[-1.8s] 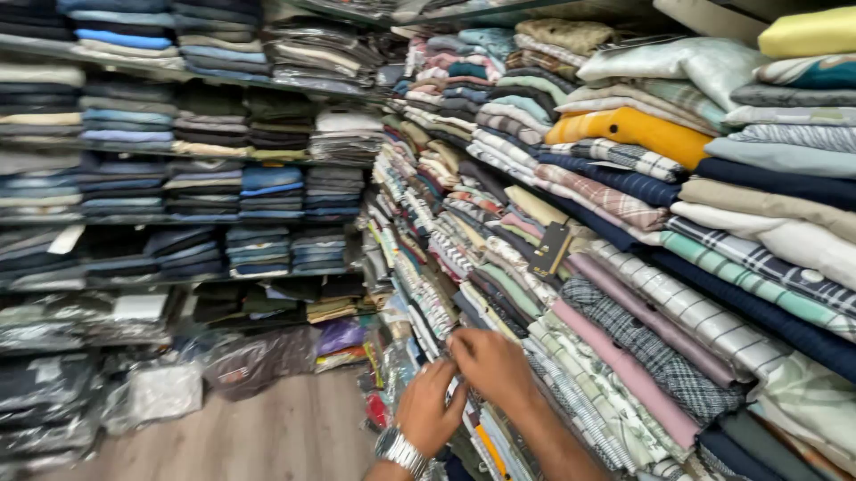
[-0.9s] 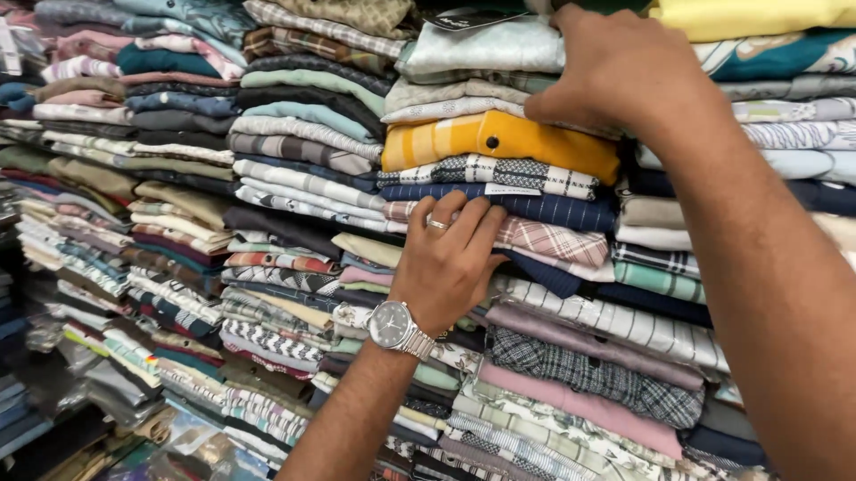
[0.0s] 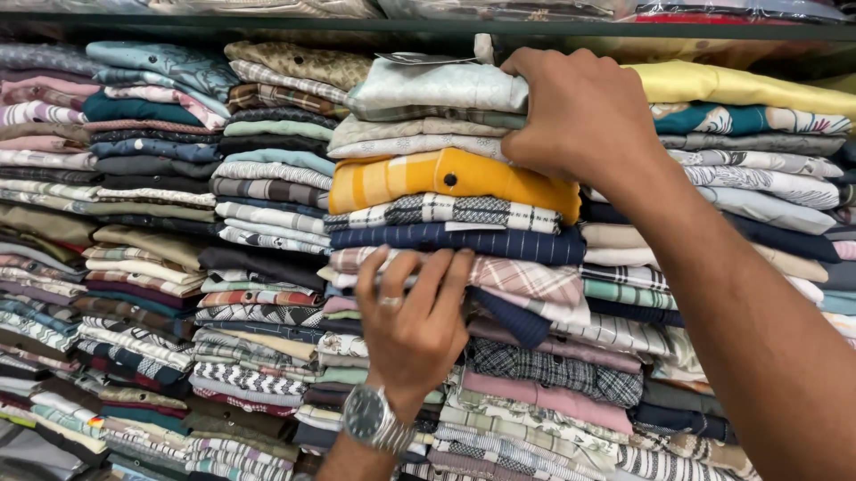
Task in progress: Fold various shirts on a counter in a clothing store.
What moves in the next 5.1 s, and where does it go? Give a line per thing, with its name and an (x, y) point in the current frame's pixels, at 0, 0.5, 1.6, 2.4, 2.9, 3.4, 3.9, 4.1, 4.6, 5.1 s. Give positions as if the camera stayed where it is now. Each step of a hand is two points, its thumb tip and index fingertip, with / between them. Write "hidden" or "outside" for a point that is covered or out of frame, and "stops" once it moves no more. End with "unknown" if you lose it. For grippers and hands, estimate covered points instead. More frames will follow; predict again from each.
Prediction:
stack of folded shirts: (455, 198) (462, 240) outside hidden hidden hidden hidden hidden hidden hidden
pale mint patterned shirt: (441, 87) (457, 102) outside hidden hidden hidden hidden hidden hidden hidden
left hand: (450, 282)/(459, 251) (352, 354)/(419, 298) outside unknown
right hand: (524, 139)/(514, 73) (560, 190)/(554, 91) outside unknown

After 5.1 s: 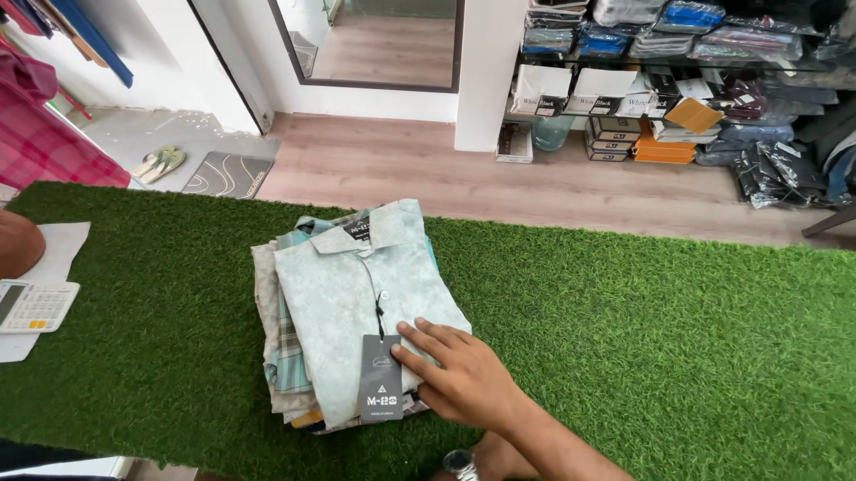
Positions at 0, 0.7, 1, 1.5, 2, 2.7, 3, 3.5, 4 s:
pale mint patterned shirt: (372, 310) (609, 395) (627, 404) (629, 391) (621, 393) (674, 399) (669, 402) (692, 389) (678, 375)
right hand: (425, 389)/(399, 342) (701, 409)/(708, 388) (628, 423)/(631, 401) (786, 399)/(769, 392) (690, 387)/(719, 388) outside outside (848, 271)/(833, 264) (782, 337)/(801, 299)

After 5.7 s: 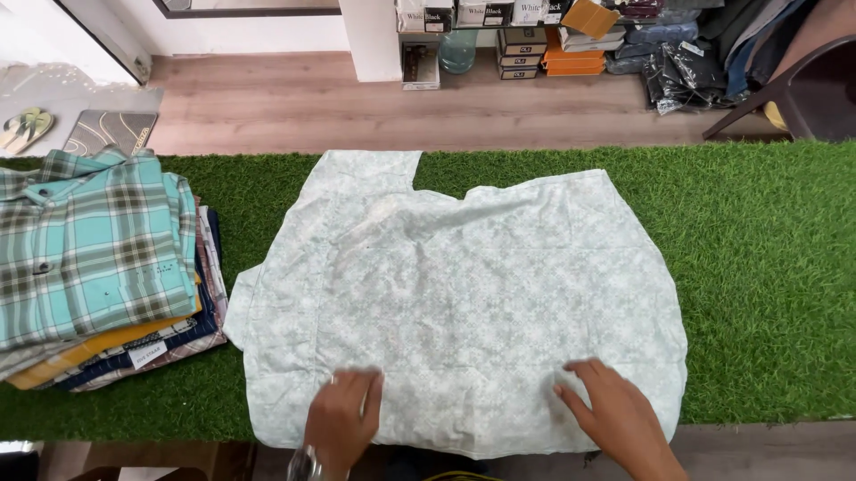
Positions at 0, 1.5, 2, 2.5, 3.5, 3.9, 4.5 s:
pale mint patterned shirt: (461, 310) (454, 321) (464, 304) (459, 285) (459, 305) stops
right hand: (559, 393)/(571, 378) (602, 325)/(626, 302) (633, 258)/(662, 246) (621, 190)/(635, 192) (653, 363)/(697, 366) (663, 380)/(659, 395) (521, 447)/(520, 446)

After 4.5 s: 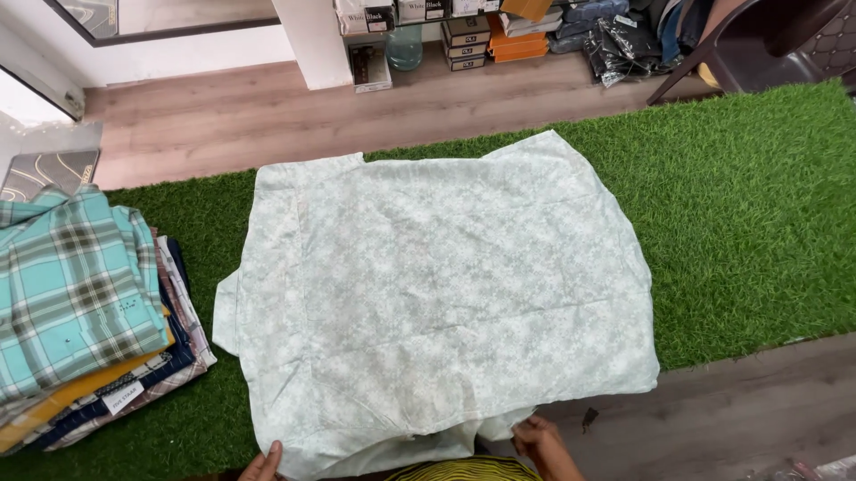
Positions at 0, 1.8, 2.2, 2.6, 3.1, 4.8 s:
left hand: (277, 440)/(283, 439) (304, 451)/(276, 434) (364, 333)/(338, 298) (368, 333)/(341, 294) (360, 332)/(335, 298) unknown
right hand: (518, 423)/(517, 422) (638, 380)/(656, 374) (435, 346)/(439, 306) (595, 228)/(625, 207) (499, 228)/(501, 201) (678, 370)/(669, 368)

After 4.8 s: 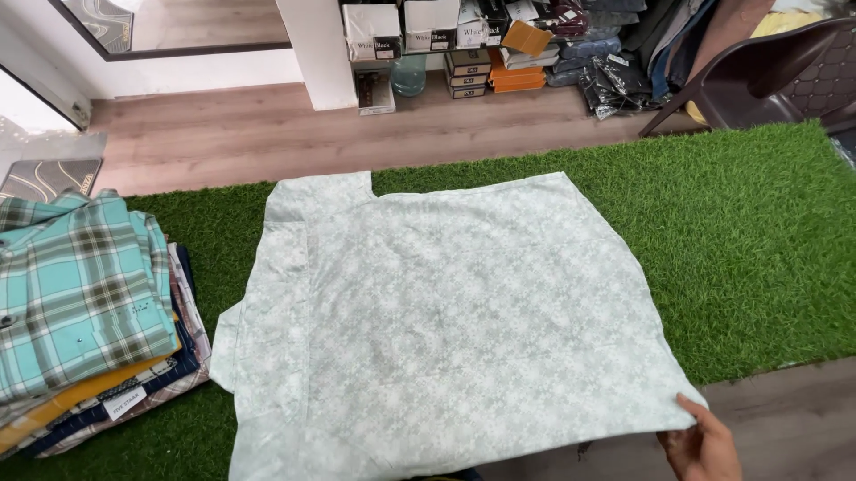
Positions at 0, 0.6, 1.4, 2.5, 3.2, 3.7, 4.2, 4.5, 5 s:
pale mint patterned shirt: (452, 327) (430, 296) (436, 289) (445, 288) (433, 284) (423, 297) (436, 293) stops
right hand: (680, 394)/(672, 392) (630, 281)/(599, 296) (418, 352)/(422, 311) (381, 436)/(388, 433) unknown

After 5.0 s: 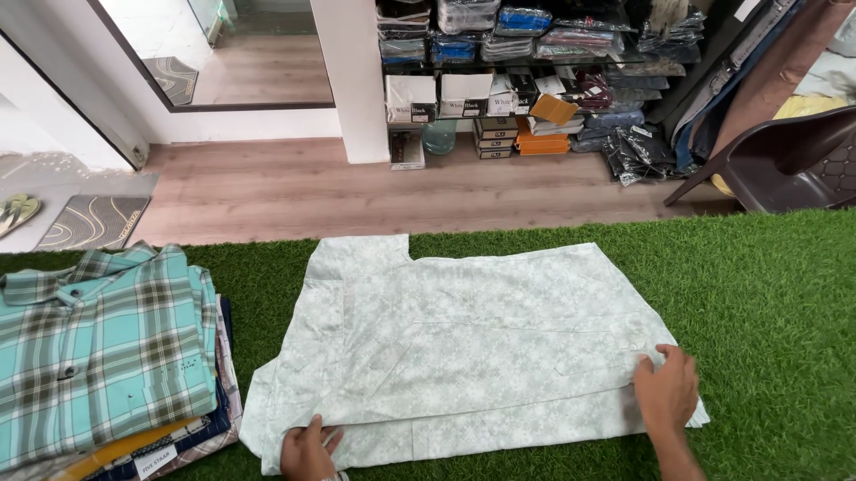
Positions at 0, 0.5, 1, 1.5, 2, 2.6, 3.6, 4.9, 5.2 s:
pale mint patterned shirt: (468, 355) (469, 352) (468, 354) (470, 349) (460, 370) (471, 379) (472, 375) stops
left hand: (316, 419)/(313, 424) (408, 370)/(401, 336) (409, 378)/(403, 341) (344, 261)/(306, 257) (322, 350)/(304, 349) (315, 384)/(302, 360) (406, 363)/(374, 321) (376, 404)/(367, 386) (391, 379)/(378, 369)
right hand: (640, 363)/(657, 358) (412, 375)/(420, 340) (580, 339)/(606, 314) (549, 275)/(544, 242) (606, 329)/(594, 313) (639, 381)/(629, 356) (586, 338)/(600, 307) (506, 281)/(496, 282) (641, 319)/(633, 311)

